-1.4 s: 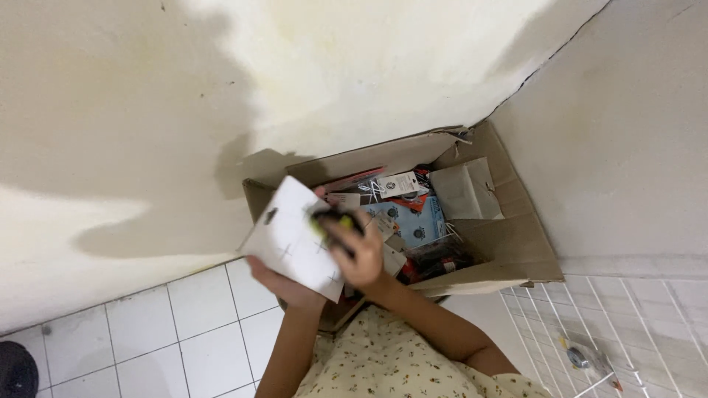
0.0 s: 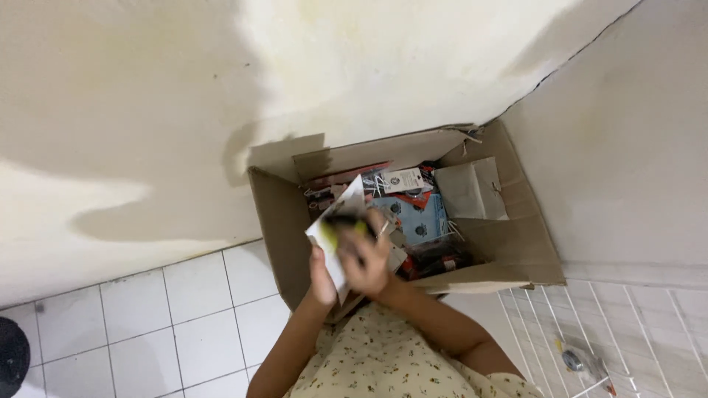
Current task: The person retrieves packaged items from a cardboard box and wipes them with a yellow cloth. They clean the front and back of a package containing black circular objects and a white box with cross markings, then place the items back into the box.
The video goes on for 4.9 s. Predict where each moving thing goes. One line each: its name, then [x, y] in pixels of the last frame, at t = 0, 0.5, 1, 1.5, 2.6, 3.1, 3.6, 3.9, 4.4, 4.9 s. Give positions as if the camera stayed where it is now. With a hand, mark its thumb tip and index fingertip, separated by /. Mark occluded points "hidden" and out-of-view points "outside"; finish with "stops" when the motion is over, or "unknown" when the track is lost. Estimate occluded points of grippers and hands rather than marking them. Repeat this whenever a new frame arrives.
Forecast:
carded package of black ring seals: [337, 230] [319, 243] [303, 233] [284, 242] [326, 252] [305, 242] [302, 245] [306, 249] stops
yellow and black cloth: [345, 229] [357, 213] [383, 251] [347, 282] [329, 199] [333, 251] [334, 286] [349, 256] [358, 238] [340, 234]
left hand: [316, 253]/[346, 222] [308, 252]/[321, 216] [293, 231]/[263, 197] [254, 254]/[241, 186] [267, 238]/[294, 187] [255, 236]/[289, 180] [236, 246]/[277, 184] [240, 241]/[283, 184] [247, 236]/[288, 185] [254, 230]/[297, 184]
right hand: [339, 246]/[336, 236] [349, 219]/[346, 201] [365, 249]/[378, 238] [342, 307]/[339, 292] [316, 225]/[312, 206] [326, 258]/[313, 236] [333, 299]/[320, 280] [341, 266]/[331, 242] [353, 264]/[335, 242] [341, 248]/[329, 224]

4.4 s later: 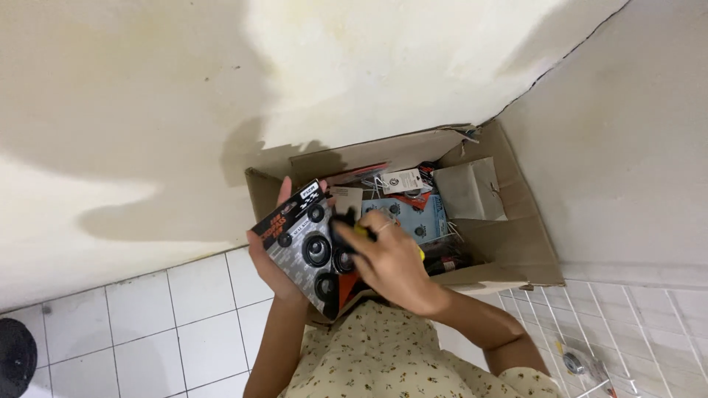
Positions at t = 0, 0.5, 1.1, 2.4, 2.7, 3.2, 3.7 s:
carded package of black ring seals: [309, 247] [309, 249] [294, 243] [286, 240] [290, 232] [275, 232] [312, 233]
yellow and black cloth: [360, 234] [342, 230] [347, 260] [366, 283] [338, 283] [331, 270] [319, 294]
left hand: [248, 229]/[290, 179] [254, 224]/[300, 178] [237, 234]/[283, 177] [217, 239]/[250, 181] [227, 239]/[254, 174] [207, 251]/[230, 191] [253, 251]/[276, 188]
right hand: [354, 261]/[336, 238] [343, 244]/[330, 220] [341, 259]/[333, 236] [350, 271]/[337, 255] [335, 291]/[317, 270] [327, 279]/[316, 256] [313, 303]/[304, 283]

